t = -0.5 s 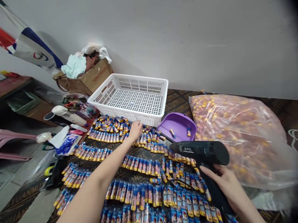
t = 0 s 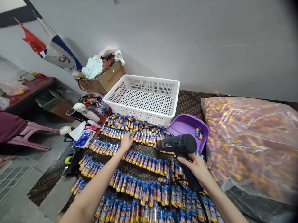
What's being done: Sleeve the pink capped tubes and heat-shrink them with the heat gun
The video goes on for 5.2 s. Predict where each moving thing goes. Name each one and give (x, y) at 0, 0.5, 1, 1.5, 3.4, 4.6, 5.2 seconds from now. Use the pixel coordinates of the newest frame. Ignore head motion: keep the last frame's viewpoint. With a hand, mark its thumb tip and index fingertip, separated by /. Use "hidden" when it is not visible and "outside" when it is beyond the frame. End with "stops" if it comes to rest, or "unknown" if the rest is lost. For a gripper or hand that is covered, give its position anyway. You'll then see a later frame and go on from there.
black heat gun: (180, 146) (233, 167) (191, 142) (159, 130) outside (263, 158) (270, 190)
left hand: (133, 137)/(132, 134) (156, 139)/(145, 131) (147, 128)/(145, 125) (103, 149)/(103, 148) (153, 174)/(152, 168) (169, 138)/(171, 136) (173, 143)/(175, 141)
right hand: (178, 157)/(177, 153) (231, 182)/(230, 182) (189, 153)/(188, 151) (158, 140)/(159, 139) outside (260, 173)/(254, 165) (269, 208)/(261, 194)

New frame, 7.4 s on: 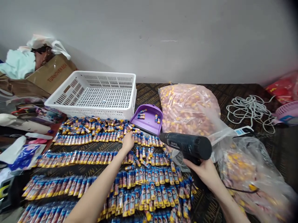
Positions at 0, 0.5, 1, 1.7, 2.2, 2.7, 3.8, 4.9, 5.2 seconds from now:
black heat gun: (189, 146) (209, 162) (201, 157) (215, 159) (208, 154) (196, 150) (152, 139) (162, 141) (149, 136)
blue and yellow sleeved tube: hidden hidden (148, 127) (140, 123) (140, 123) (140, 123) hidden hidden hidden
left hand: (133, 137)/(136, 134) (156, 142)/(147, 133) (152, 130)/(146, 125) (161, 144)/(158, 137) (158, 137)/(160, 134) (154, 143)/(159, 141) (79, 175)/(81, 171) (90, 174)/(91, 169) (95, 170)/(97, 167)
right hand: (185, 159)/(186, 151) (204, 176)/(204, 163) (197, 170)/(196, 162) (207, 172)/(211, 161) (200, 167)/(204, 157) (192, 163)/(193, 154) (155, 151)/(154, 145) (164, 155)/(162, 148) (150, 150)/(149, 143)

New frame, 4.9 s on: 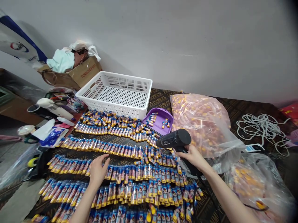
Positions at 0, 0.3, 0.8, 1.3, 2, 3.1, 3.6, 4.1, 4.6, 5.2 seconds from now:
black heat gun: (175, 141) (164, 134) (166, 136) (222, 151) (216, 151) (164, 125) (169, 134) (172, 147) (147, 124) (124, 120)
left hand: (109, 158)/(108, 156) (113, 156)/(113, 154) (112, 157)/(112, 155) (166, 145)/(168, 147) (160, 143)/(160, 145) (95, 165)/(95, 162) (84, 184)/(84, 178) (79, 204)/(81, 195) outside outside
right hand: (176, 152)/(174, 147) (164, 146)/(162, 141) (165, 147)/(165, 141) (215, 163)/(216, 160) (210, 161)/(212, 155) (162, 134)/(163, 132) (172, 146)/(170, 141) (175, 159)/(172, 152) (148, 134)/(149, 131) (124, 131)/(127, 127)

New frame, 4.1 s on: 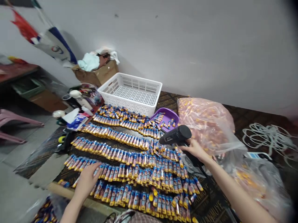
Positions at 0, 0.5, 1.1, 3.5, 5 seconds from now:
black heat gun: (177, 136) (157, 116) (139, 111) (197, 143) (182, 129)
left hand: (101, 169)/(101, 165) (80, 193)/(81, 187) (58, 194)/(61, 188) (161, 124)/(164, 120) (151, 132)/(150, 133)
right hand: (179, 145)/(177, 141) (157, 125)/(158, 123) (138, 119)/(140, 117) (193, 151)/(194, 147) (181, 137)/(182, 137)

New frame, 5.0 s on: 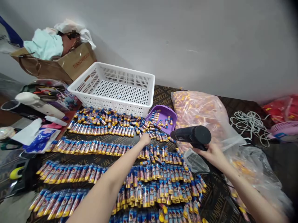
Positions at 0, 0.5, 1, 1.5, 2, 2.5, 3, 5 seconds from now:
black heat gun: (193, 136) (174, 132) (144, 124) (157, 123) (173, 132) (148, 124) (132, 120) hidden
left hand: (150, 138)/(149, 138) (116, 134)/(117, 133) (95, 137)/(98, 136) (128, 133)/(128, 132) (133, 132)/(130, 127) (106, 128)/(104, 123) (43, 190)/(41, 187) (114, 139)/(116, 131)
right hand: (194, 148)/(193, 145) (175, 143)/(174, 139) (146, 135)/(145, 130) (158, 133)/(159, 131) (173, 143)/(173, 140) (149, 134)/(148, 130) (135, 130)/(135, 127) unknown

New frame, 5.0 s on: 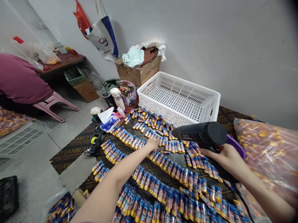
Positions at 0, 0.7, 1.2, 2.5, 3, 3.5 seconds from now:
black heat gun: hidden (158, 119) (139, 110) (157, 119) (145, 111) (164, 123)
left hand: (158, 147)/(161, 139) (101, 144)/(103, 141) (84, 166)/(86, 164) (130, 122)/(130, 120) (123, 118)/(126, 117) (93, 144)/(95, 145)

